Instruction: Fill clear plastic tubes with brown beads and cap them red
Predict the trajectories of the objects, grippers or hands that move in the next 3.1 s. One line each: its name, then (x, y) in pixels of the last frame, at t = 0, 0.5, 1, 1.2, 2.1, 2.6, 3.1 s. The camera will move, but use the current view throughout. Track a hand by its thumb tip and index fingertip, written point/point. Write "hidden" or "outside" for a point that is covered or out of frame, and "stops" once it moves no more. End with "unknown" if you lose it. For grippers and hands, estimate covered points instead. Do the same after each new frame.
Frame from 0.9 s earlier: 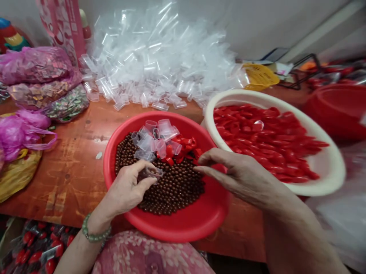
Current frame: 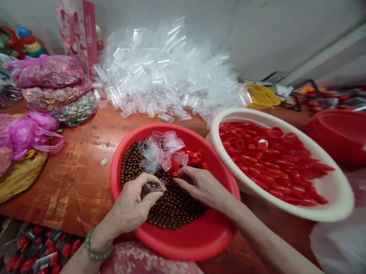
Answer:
red plastic cap: (176, 174) (168, 192) (168, 184) (170, 185) (163, 186) (160, 181) (157, 183)
left hand: (160, 192)/(164, 188) (162, 192)/(161, 185) (164, 196)/(164, 187) (163, 193)/(163, 186) (161, 188)/(159, 182) (175, 201)/(174, 188) (166, 201)/(173, 193)
right hand: (175, 177)/(180, 183) (167, 198)/(176, 198) (167, 199)/(164, 168) (166, 198)/(165, 176) (167, 191)/(158, 174) (162, 186)/(157, 180) (160, 188)/(154, 184)

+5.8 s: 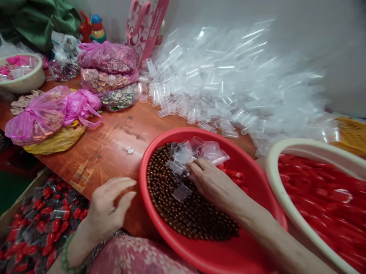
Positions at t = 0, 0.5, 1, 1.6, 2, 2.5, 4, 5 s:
clear plastic tube: hidden (208, 194) (226, 225) (194, 204) (180, 194) (191, 194) (175, 182) (168, 171)
left hand: (131, 191)/(136, 185) (205, 203)/(209, 200) (201, 204)/(203, 201) (180, 181)/(188, 176) (174, 182)/(182, 171) (190, 201)/(193, 175) (194, 194)/(192, 188) (180, 181)/(180, 172)
right hand: (193, 172)/(186, 170) (216, 199)/(216, 196) (218, 240)/(206, 216) (181, 209)/(168, 202) (176, 207)/(167, 189) (196, 208)/(183, 189) (194, 204)/(193, 203) (176, 198)/(162, 193)

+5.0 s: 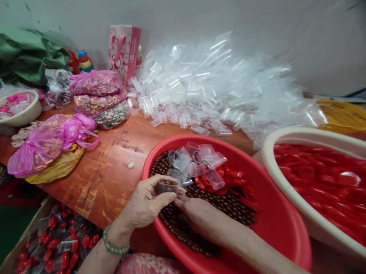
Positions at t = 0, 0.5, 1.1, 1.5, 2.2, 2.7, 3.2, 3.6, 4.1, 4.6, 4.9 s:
clear plastic tube: (168, 186) (174, 203) (182, 199) (184, 193) (176, 192) (177, 193) (178, 191) (181, 193) (179, 193) (175, 189) (174, 191)
red plastic cap: hidden hidden hidden hidden (210, 207) (193, 203) (193, 205) (198, 212) (196, 206) (201, 178) (183, 173)
left hand: (181, 195)/(180, 186) (179, 207)/(187, 203) (188, 201)/(194, 198) (188, 199)/(195, 197) (192, 204)/(189, 193) (195, 202)/(189, 192) (197, 198)/(193, 195) (200, 207)/(195, 199) (200, 213)/(192, 200) (173, 185)/(192, 186) (181, 200)/(193, 189)
right hand: (185, 211)/(170, 208) (231, 198)/(233, 208) (250, 195)/(247, 200) (250, 202)/(240, 204) (208, 210)/(203, 208) (194, 212)/(187, 211) (207, 215)/(194, 213) (202, 212)/(194, 204) (196, 213)/(194, 208) (201, 178)/(203, 169) (183, 176)/(182, 170)

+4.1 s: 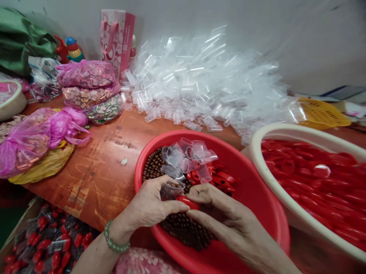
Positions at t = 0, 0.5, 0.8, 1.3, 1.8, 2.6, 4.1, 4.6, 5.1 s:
clear plastic tube: (172, 190) (168, 186) (166, 189) (167, 188) (166, 186) (162, 185) hidden hidden hidden
red plastic cap: (188, 202) (194, 175) (175, 170) (171, 176) (171, 176) (166, 177) hidden hidden hidden
clear plastic tube: hidden hidden hidden hidden hidden hidden (162, 190) (162, 190) (181, 185)
left hand: (192, 210)/(184, 196) (166, 183)/(185, 182) (173, 198)/(185, 186) (182, 199)/(184, 205) (183, 195)/(180, 199) (176, 185)/(176, 198) (36, 265)/(44, 256) (161, 210)/(161, 205) (167, 191)/(167, 188)
right hand: (188, 210)/(186, 205) (194, 174)/(195, 166) (176, 173)/(174, 166) (170, 178)/(174, 176) (175, 179)/(173, 179) (160, 195)/(162, 168) (173, 174)/(164, 171) (182, 178)/(163, 174) (185, 192)/(185, 180)

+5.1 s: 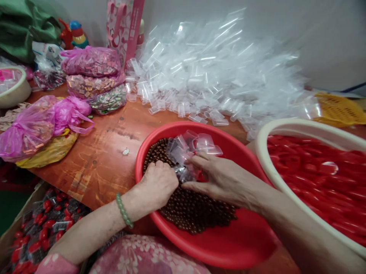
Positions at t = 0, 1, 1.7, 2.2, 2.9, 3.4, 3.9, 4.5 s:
clear plastic tube: (181, 174) (184, 189) (194, 172) (195, 172) (184, 184) (185, 181) (184, 186) (179, 183)
left hand: (166, 179)/(166, 177) (175, 194)/(177, 192) (193, 184)/(203, 173) (201, 182)/(209, 174) (202, 197)/(201, 186) (202, 199)/(197, 188) (192, 210)/(194, 189) (198, 193)/(201, 184)
right hand: (184, 181)/(185, 170) (197, 213)/(182, 205) (176, 206)/(156, 190) (183, 209)/(161, 202) (195, 190)/(202, 189) (192, 189)/(212, 193) (189, 190)/(197, 190) (191, 216)/(181, 163)

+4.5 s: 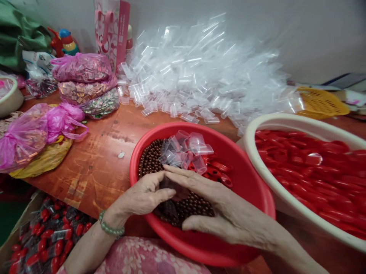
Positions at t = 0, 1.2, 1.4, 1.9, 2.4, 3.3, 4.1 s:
clear plastic tube: (170, 186) (158, 171) (157, 172) (158, 167) (158, 164) (169, 181) (171, 184)
red plastic cap: hidden hidden hidden hidden (218, 182) (188, 180) (189, 179)
left hand: (188, 196)/(192, 186) (167, 187)/(172, 166) (165, 188)/(170, 166) (168, 170)/(169, 160) (165, 167)/(167, 158) (186, 188)/(182, 182) (186, 184)/(186, 178)
right hand: (183, 219)/(171, 167) (170, 176)/(168, 182) (174, 175)/(169, 180) (203, 162)/(196, 160) (226, 178)/(223, 184) (203, 189)/(196, 193) (192, 184)/(189, 182)

